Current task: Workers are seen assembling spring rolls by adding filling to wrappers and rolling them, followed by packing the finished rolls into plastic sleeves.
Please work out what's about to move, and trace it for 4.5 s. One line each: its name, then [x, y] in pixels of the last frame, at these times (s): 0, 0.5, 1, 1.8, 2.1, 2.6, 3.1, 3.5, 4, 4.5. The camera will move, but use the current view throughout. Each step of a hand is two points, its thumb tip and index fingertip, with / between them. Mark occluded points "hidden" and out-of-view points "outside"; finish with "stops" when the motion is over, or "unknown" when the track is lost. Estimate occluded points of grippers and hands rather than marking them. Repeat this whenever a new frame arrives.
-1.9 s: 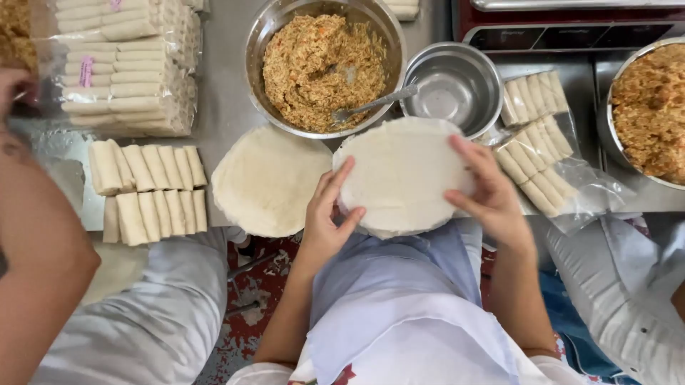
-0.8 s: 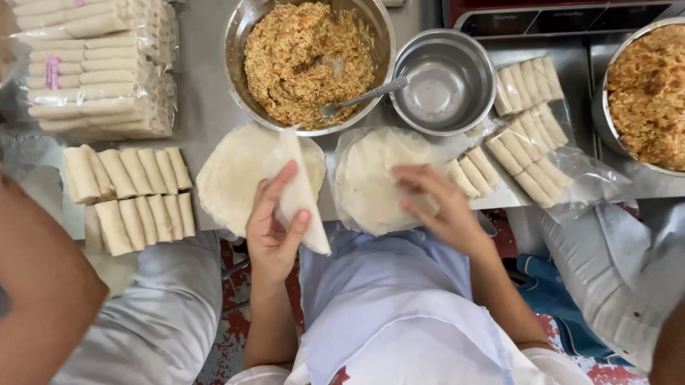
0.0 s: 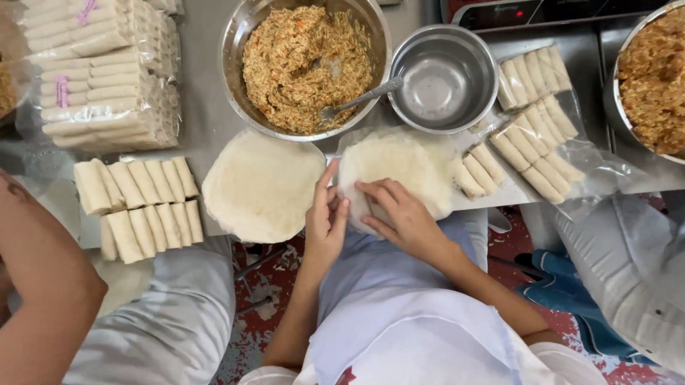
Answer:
thin round wrapper: [380, 192] [373, 192] [374, 193] [378, 190] [378, 198] [379, 190] [385, 176] [381, 175] [387, 181] [388, 192]
left hand: [342, 200]/[331, 165] [355, 209]/[347, 185] [360, 203]/[334, 173] [354, 210]/[348, 172] [370, 196]/[357, 173] [368, 195]/[361, 164] [350, 203]/[343, 170] [339, 199]/[329, 167] [366, 176]/[347, 138] [389, 169]/[378, 160]
right hand: [363, 216]/[357, 185] [354, 227]/[357, 198] [375, 198]/[369, 183] [391, 188]/[376, 152] [370, 200]/[369, 167] [390, 189]/[378, 156] [427, 174]/[427, 136] [426, 184]/[434, 142] [400, 199]/[406, 170] [390, 190]/[411, 138]

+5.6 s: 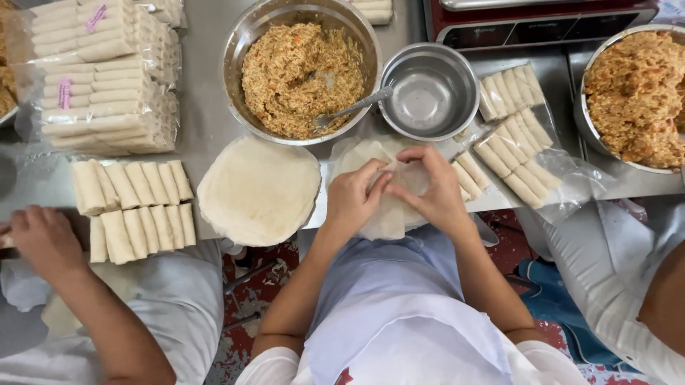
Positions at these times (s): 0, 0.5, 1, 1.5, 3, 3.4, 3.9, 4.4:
thin round wrapper: [385, 195] [385, 202] [389, 200] [389, 202] [335, 204] [382, 196] [383, 191] hidden
thin round wrapper: hidden hidden [395, 194] [400, 194] [551, 174] hidden hidden hidden
small stack of wrappers: [385, 182] [385, 182] [385, 182] [385, 182] [385, 182] [385, 182] [384, 187] [378, 196]
left hand: [390, 176]/[387, 173] [382, 176]/[372, 171] [354, 183]/[362, 185] [362, 185]/[364, 186] [330, 181]/[333, 177] [365, 156]/[381, 166] [382, 166]/[366, 137] [388, 174]/[380, 156]
right hand: [384, 188]/[399, 157] [400, 162]/[397, 158] [404, 160]/[406, 159] [422, 165]/[407, 153] [588, 151]/[580, 160] [367, 205]/[361, 185] [399, 200]/[391, 188] [406, 199]/[398, 189]

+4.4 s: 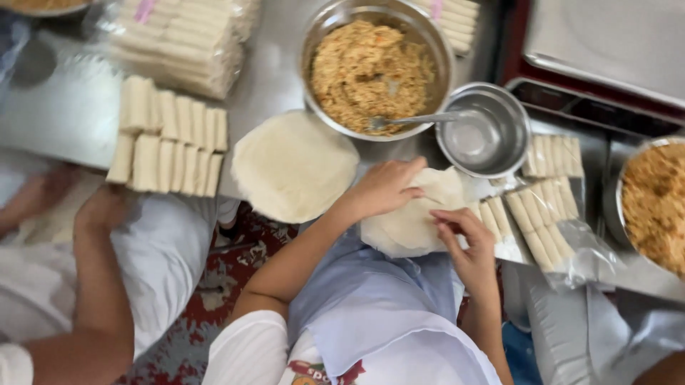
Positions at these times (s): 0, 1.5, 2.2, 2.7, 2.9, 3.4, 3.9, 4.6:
spring roll wrapper: hidden hidden [391, 213] [399, 199] [401, 194] [413, 220] [401, 190] [402, 186]
left hand: [423, 194]/[420, 175] [307, 153]/[306, 145] [358, 221]/[354, 178] [395, 237]/[397, 205] [405, 241]/[407, 208] [391, 215]/[391, 199] [405, 214]/[402, 188] [384, 180]/[386, 159]
right hand: [437, 223]/[432, 211] [380, 195]/[383, 176] [421, 228]/[423, 186] [424, 185]/[422, 183] [434, 184]/[421, 178] [447, 206]/[432, 192] [449, 166]/[461, 145] [395, 175]/[408, 140]

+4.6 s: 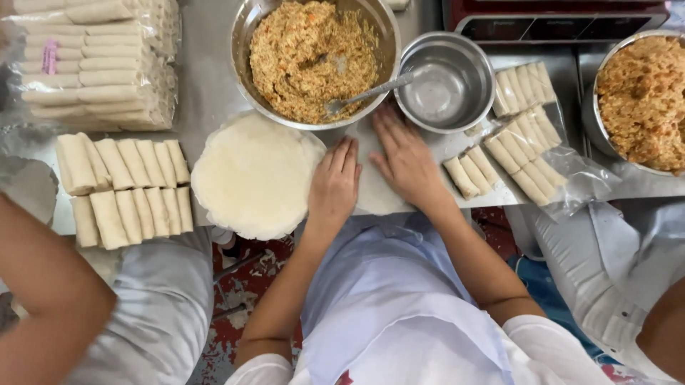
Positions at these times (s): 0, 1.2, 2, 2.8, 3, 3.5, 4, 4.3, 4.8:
metal fork: [369, 92] [355, 22] [408, 104] [434, 161] [419, 108] [367, 101] stops
portion of orange filling: hidden hidden [371, 106] [389, 176] [391, 175] [379, 177] [384, 178] [387, 179] [373, 179]
left hand: [360, 162]/[356, 139] [366, 157]/[367, 134] [359, 166]/[356, 150] [396, 185]/[391, 170] [393, 183]/[391, 166] [367, 183]/[367, 174] [395, 192]/[387, 163] [397, 187]/[393, 166] [362, 195]/[360, 178]
right hand: [369, 153]/[372, 115] [384, 35]/[373, 13] [433, 103]/[443, 106] [462, 168]/[463, 160] [456, 125]/[449, 114] [388, 168]/[389, 160] [405, 173]/[407, 170] [398, 139]/[400, 130] [379, 162]/[379, 158]

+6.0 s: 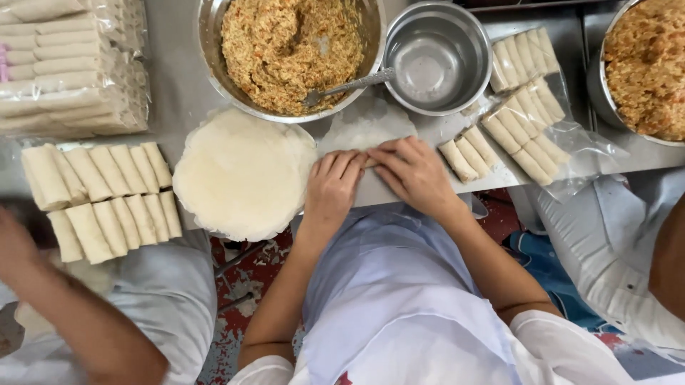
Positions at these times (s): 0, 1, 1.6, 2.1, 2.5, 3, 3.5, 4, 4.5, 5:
spring roll wrapper: [367, 150] [369, 149] [367, 146] [369, 149] [363, 141] [362, 143] [364, 148] [361, 143] [362, 133] [363, 124]
left hand: [363, 167]/[365, 155] [356, 176]/[351, 154] [347, 184]/[342, 158] [327, 165]/[325, 170] [363, 168]/[367, 165] [357, 162]/[362, 151] [359, 148]/[354, 151] [356, 151]/[357, 143] [358, 142]/[357, 131] [356, 129]/[359, 123]
right hand: [373, 166]/[370, 158] [386, 168]/[387, 148] [377, 184]/[388, 145] [400, 157]/[399, 153] [369, 163]/[363, 159] [372, 163]/[364, 157] [374, 148]/[379, 144] [374, 145]/[377, 140] [366, 138]/[369, 129] [365, 123]/[374, 122]

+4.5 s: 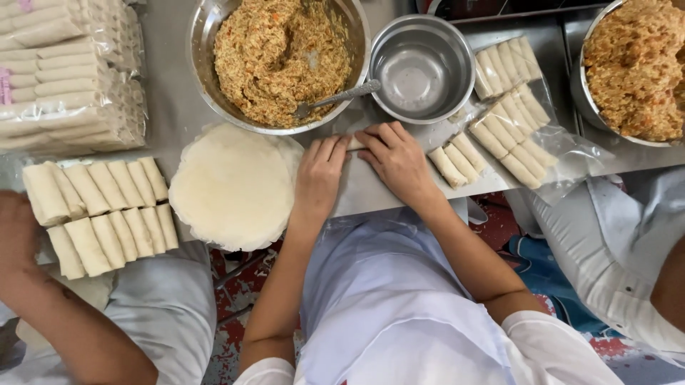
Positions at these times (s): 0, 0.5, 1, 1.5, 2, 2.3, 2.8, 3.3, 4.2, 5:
spring roll wrapper: [353, 142] [353, 134] [352, 137] [357, 173] [368, 204] [369, 201] [367, 204] [353, 201] [305, 203] [350, 221]
left hand: [349, 151]/[348, 141] [346, 138]/[350, 133] [344, 146]/[347, 132] [364, 180]/[355, 162] [373, 210]/[365, 187] [381, 213]/[378, 196] [381, 209]/[379, 196] [365, 207]/[372, 199] [319, 207]/[328, 200] [344, 222]/[365, 233]
right hand: [357, 147]/[359, 138] [355, 133]/[364, 132] [360, 140]/[360, 134] [361, 178]/[361, 170] [371, 209]/[370, 190] [373, 209]/[374, 180] [371, 201]/[374, 190] [380, 185]/[386, 172] [318, 172]/[318, 152] [350, 231]/[353, 218]

